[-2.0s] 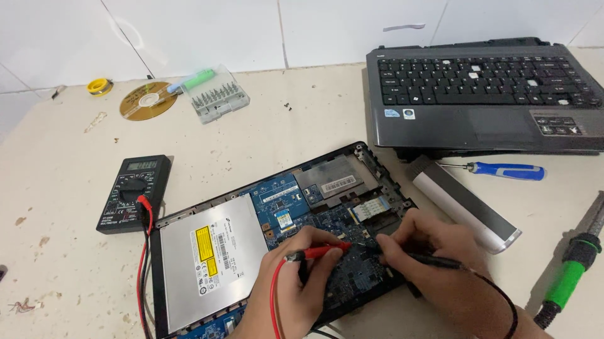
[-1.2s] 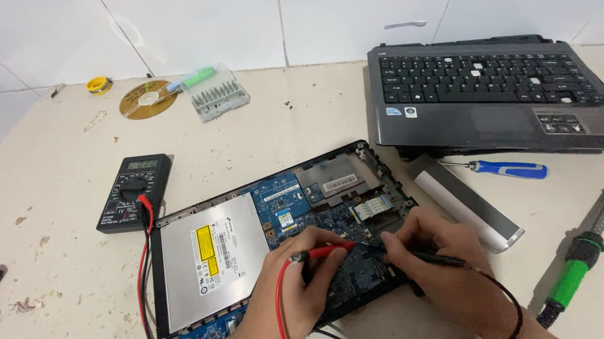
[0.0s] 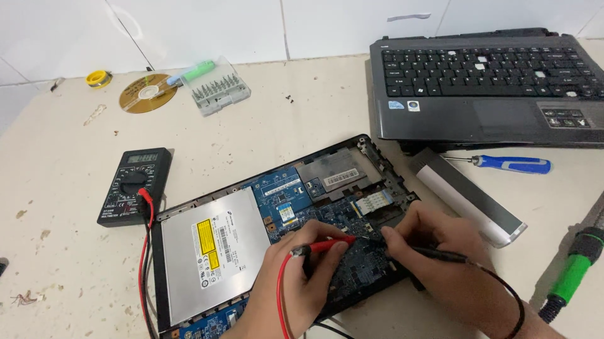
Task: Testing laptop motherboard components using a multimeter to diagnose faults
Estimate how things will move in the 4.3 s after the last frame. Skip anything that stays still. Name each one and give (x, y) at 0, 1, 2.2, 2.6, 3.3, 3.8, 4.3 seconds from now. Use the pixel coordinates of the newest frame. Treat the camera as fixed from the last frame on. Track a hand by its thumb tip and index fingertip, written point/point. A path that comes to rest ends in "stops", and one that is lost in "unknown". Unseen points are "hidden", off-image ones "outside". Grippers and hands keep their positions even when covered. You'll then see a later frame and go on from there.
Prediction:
red multimeter probe: (325, 245) (322, 242) (317, 242) (316, 242) (296, 224) (292, 211) (299, 230)
black multimeter probe: (423, 251) (423, 252) (419, 259) (416, 259) (423, 254) (412, 251) (389, 195)
left hand: (346, 245)/(347, 238) (337, 238)/(346, 238) (332, 237)/(341, 241) (333, 238)/(340, 243) (306, 222)/(320, 243) (303, 208)/(320, 199) (317, 232)/(327, 215)
right hand: (385, 233)/(405, 252) (385, 233)/(404, 252) (376, 244)/(396, 260) (374, 247)/(391, 257) (377, 241)/(394, 253) (372, 241)/(373, 244) (351, 186)/(377, 203)

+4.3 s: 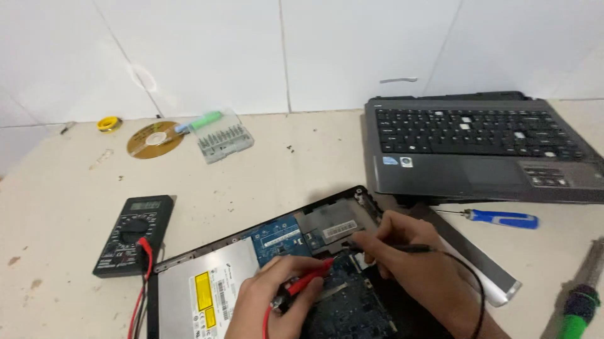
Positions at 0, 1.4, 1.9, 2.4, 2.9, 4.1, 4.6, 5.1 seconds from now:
red multimeter probe: (305, 282) (318, 288) (320, 289) (318, 290) (318, 291) (317, 288) stops
black multimeter probe: (392, 248) (397, 263) (403, 261) (399, 264) (398, 266) (398, 265) stops
left hand: (322, 284)/(332, 266) (334, 290)/(345, 265) (332, 290)/(347, 267) (339, 290)/(346, 271) (338, 289)/(343, 277) (335, 287)/(343, 274) (331, 285)/(336, 273) (330, 285)/(335, 273)
right hand: (355, 237)/(380, 255) (366, 243)/(385, 267) (372, 237)/(391, 262) (368, 239)/(389, 270) (367, 242)/(388, 269) (366, 242)/(388, 270) (358, 248)/(377, 271) (357, 249)/(375, 271)

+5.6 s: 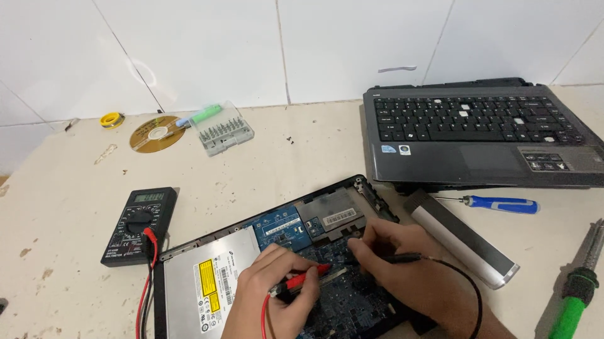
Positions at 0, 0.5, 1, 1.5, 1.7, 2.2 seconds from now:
left hand: (317, 269)/(317, 278) (323, 269)/(328, 271) (324, 269)/(327, 271) (323, 271)/(330, 273) (326, 274)/(329, 279) (325, 272)/(320, 287)
right hand: (351, 240)/(370, 262) (352, 238)/(373, 260) (353, 238)/(376, 260) (359, 231)/(379, 260) (360, 231)/(377, 263) (354, 236)/(377, 267)

